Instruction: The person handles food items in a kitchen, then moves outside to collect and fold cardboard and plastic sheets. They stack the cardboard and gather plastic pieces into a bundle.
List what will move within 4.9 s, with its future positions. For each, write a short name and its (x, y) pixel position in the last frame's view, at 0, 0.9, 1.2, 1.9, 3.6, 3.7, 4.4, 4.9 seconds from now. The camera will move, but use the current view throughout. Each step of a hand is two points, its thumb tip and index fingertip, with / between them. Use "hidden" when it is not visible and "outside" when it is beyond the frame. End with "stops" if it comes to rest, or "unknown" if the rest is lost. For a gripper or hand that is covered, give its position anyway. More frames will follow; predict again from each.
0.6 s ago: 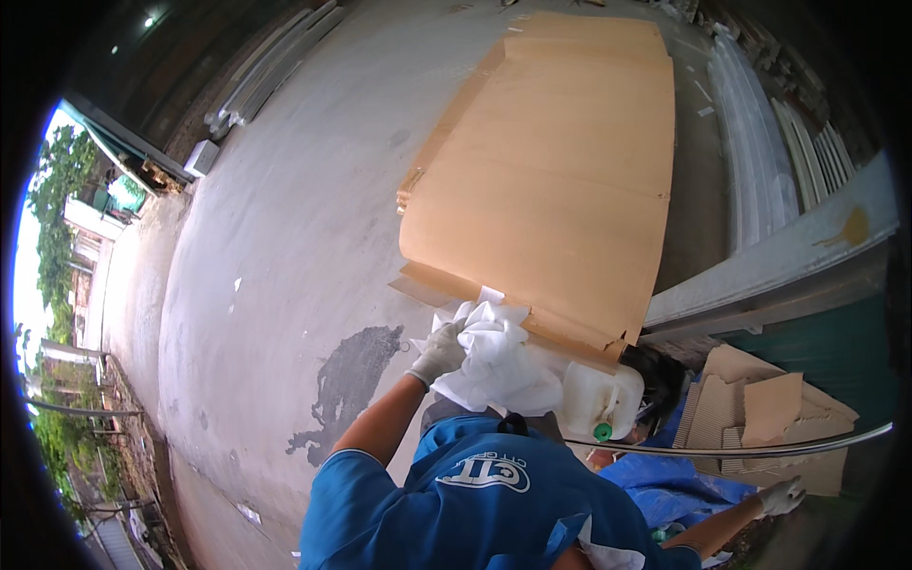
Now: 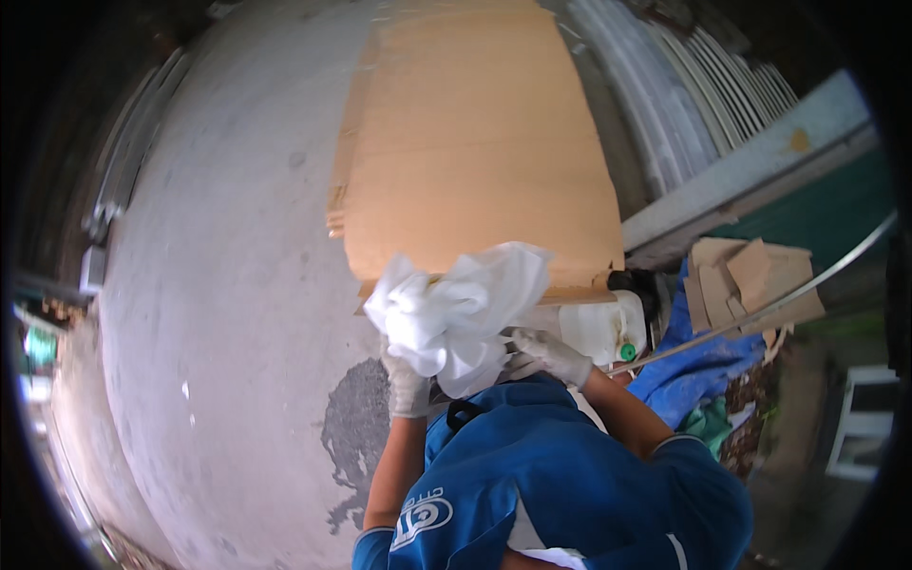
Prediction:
crumpled white plastic sheet bundle: (449, 313) (356, 222) (277, 232) (209, 275) (208, 103) (205, 106) (228, 46) (238, 41)
left hand: (423, 334)/(405, 314) (324, 269)/(323, 258) (265, 295)/(264, 286) (198, 296)/(193, 275) (209, 103)/(206, 106) (207, 105)/(204, 109) (223, 46)/(223, 47) (239, 39)/(238, 43)
right hand: (522, 329)/(502, 336) (432, 218)/(432, 216) (389, 268)/(380, 279) (212, 262)/(211, 264) (311, 62)/(311, 65) (312, 53)/(313, 56) (303, 40)/(305, 42) outside

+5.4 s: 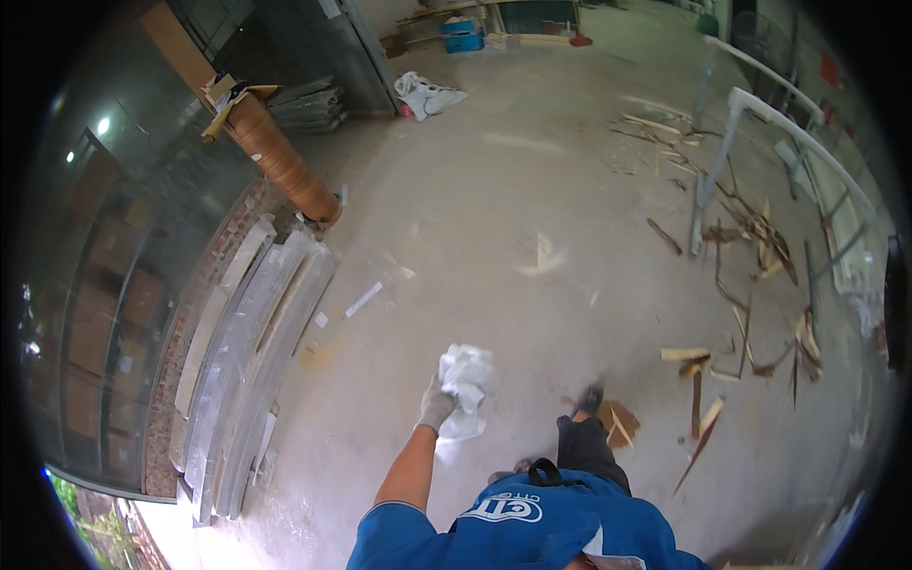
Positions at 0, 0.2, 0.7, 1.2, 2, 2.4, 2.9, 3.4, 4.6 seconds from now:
crumpled white plastic sheet bundle: (465, 382) (489, 319) (483, 288) (505, 115) (503, 79) (522, 55) (529, 41) (535, 30) (547, 21)
left hand: (452, 393)/(441, 376) (481, 330)/(465, 316) (488, 282)/(469, 289) (501, 118)/(493, 116) (504, 76)/(501, 81) (526, 53)/(524, 57) (527, 44)/(526, 47) (531, 30)/(528, 31) (549, 19)/(544, 21)
right hand: (631, 510)/(629, 514) (667, 427)/(663, 435) (652, 183)/(654, 185) (636, 179)/(637, 183) (599, 98)/(601, 103) (609, 75)/(610, 78) (589, 44)/(593, 49) (604, 50)/(604, 49) outside

